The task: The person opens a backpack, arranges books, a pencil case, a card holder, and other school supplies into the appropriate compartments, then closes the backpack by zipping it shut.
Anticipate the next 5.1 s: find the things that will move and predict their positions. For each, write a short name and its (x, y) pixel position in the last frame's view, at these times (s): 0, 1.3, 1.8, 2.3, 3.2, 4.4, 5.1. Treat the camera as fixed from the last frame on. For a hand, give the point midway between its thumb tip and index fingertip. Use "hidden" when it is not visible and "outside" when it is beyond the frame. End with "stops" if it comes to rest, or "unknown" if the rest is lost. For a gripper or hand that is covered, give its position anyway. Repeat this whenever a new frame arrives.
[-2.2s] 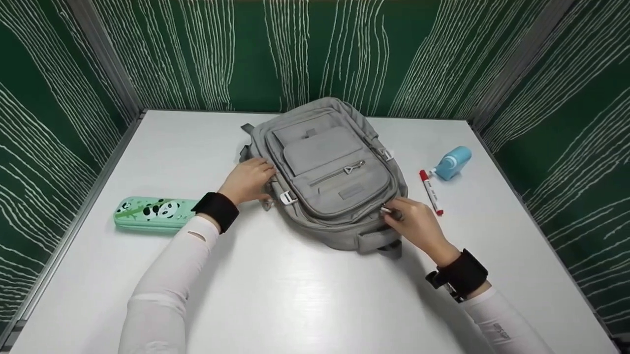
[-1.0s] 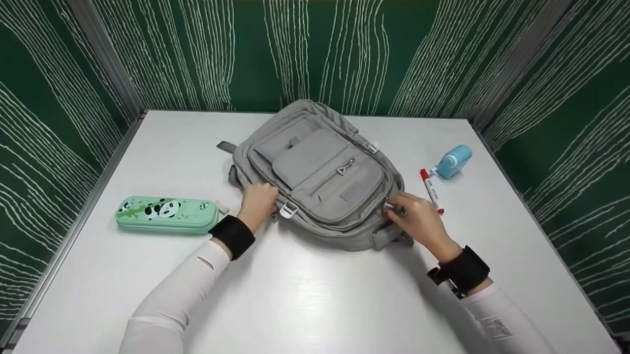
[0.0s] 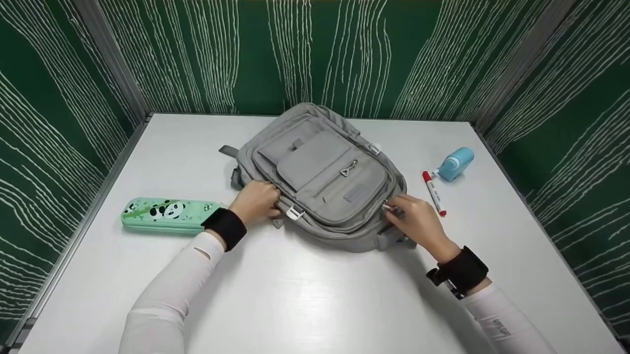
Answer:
left hand: (287, 205) (314, 217) (318, 227) (287, 219) (285, 222) (268, 215) (278, 223)
right hand: (399, 209) (393, 210) (393, 209) (395, 209) (371, 206) (342, 200) (327, 209)

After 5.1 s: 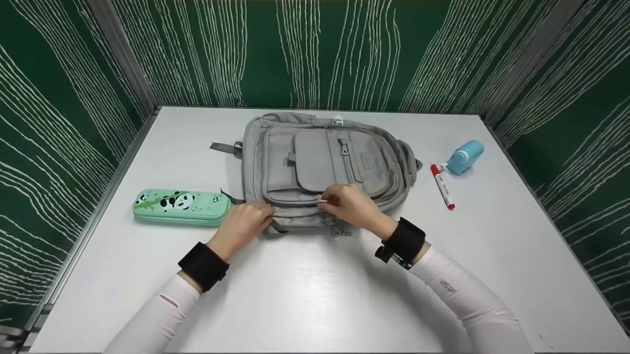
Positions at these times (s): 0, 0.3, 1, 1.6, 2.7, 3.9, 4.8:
left hand: (286, 215) (293, 217) (294, 214) (281, 188) (345, 207) unknown
right hand: (334, 201) (364, 186) (384, 190) (366, 215) (389, 186) (367, 208) (375, 193)

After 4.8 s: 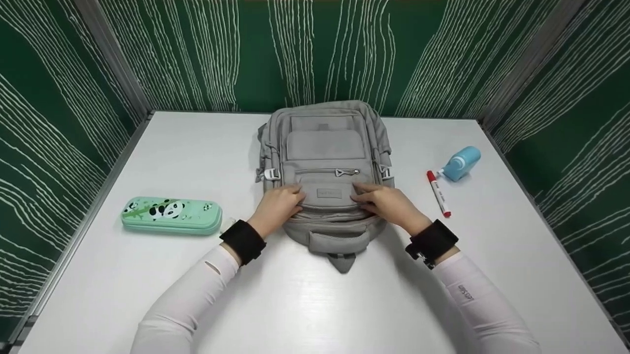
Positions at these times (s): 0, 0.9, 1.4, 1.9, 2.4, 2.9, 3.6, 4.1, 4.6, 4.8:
green panda pencil case: (171, 214) (171, 214) (171, 214) (171, 214) (176, 215) (193, 207) (234, 206) (274, 196) (301, 181) (305, 178)
left hand: (315, 202) (312, 172) (278, 177) (190, 210) (169, 214) (185, 208) (223, 206) (265, 200) (298, 191) (303, 186)
right hand: (369, 200) (376, 163) (377, 153) (376, 154) (377, 154) (376, 154) (375, 151) (376, 151) (376, 145) (378, 144)

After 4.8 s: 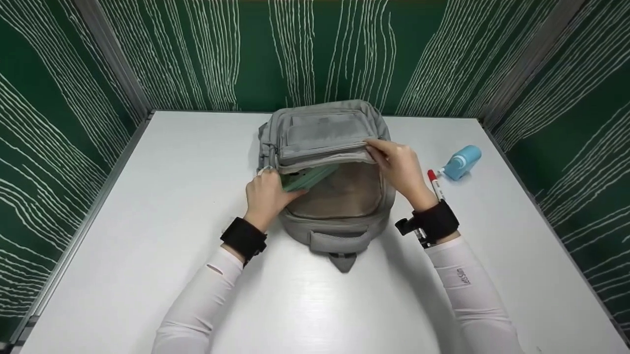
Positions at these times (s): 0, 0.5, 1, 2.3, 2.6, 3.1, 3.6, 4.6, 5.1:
blue pencil sharpener: (462, 162) (462, 162) (462, 162) (462, 162) (462, 162) (462, 162) (462, 162) (462, 168) (448, 174)
left hand: (304, 185) (303, 192) (320, 176) (324, 182) (324, 187) (323, 188) (323, 188) (322, 187) (321, 181)
right hand: (379, 143) (379, 143) (381, 146) (379, 177) (378, 184) (402, 178) (462, 158) (484, 161) (466, 167)

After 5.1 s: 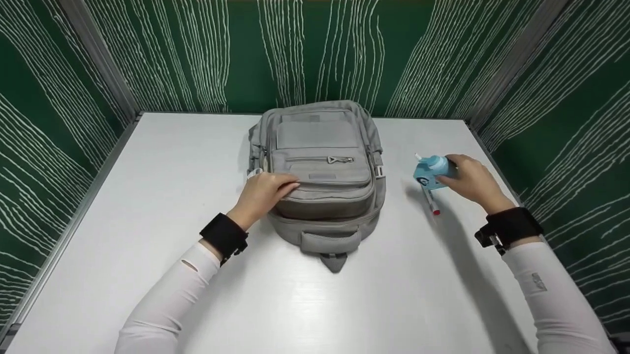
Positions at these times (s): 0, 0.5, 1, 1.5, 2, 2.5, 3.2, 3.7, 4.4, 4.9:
blue pencil sharpener: (434, 172) (392, 186) (365, 190) (342, 182) (335, 181) (335, 180) hidden hidden hidden hidden
left hand: (312, 181) (311, 166) (311, 155) (310, 156) (310, 158) (309, 159) (311, 172) (312, 193) (278, 159) (277, 150)
right hand: (453, 167) (409, 177) (384, 181) (369, 161) (366, 159) (368, 165) (364, 170) (359, 192) stops

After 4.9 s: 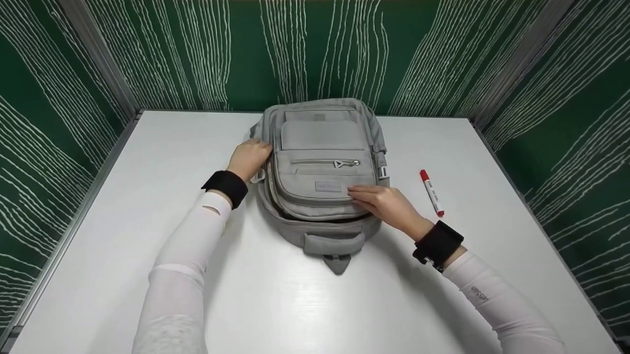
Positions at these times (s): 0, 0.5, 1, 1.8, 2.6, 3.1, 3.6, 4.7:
left hand: (279, 150) (272, 150) (270, 153) (277, 188) (288, 214) (288, 214) (285, 214) (294, 216)
right hand: (364, 197) (364, 197) (364, 197) (364, 197) (366, 198) (380, 209) (375, 212) (326, 222)

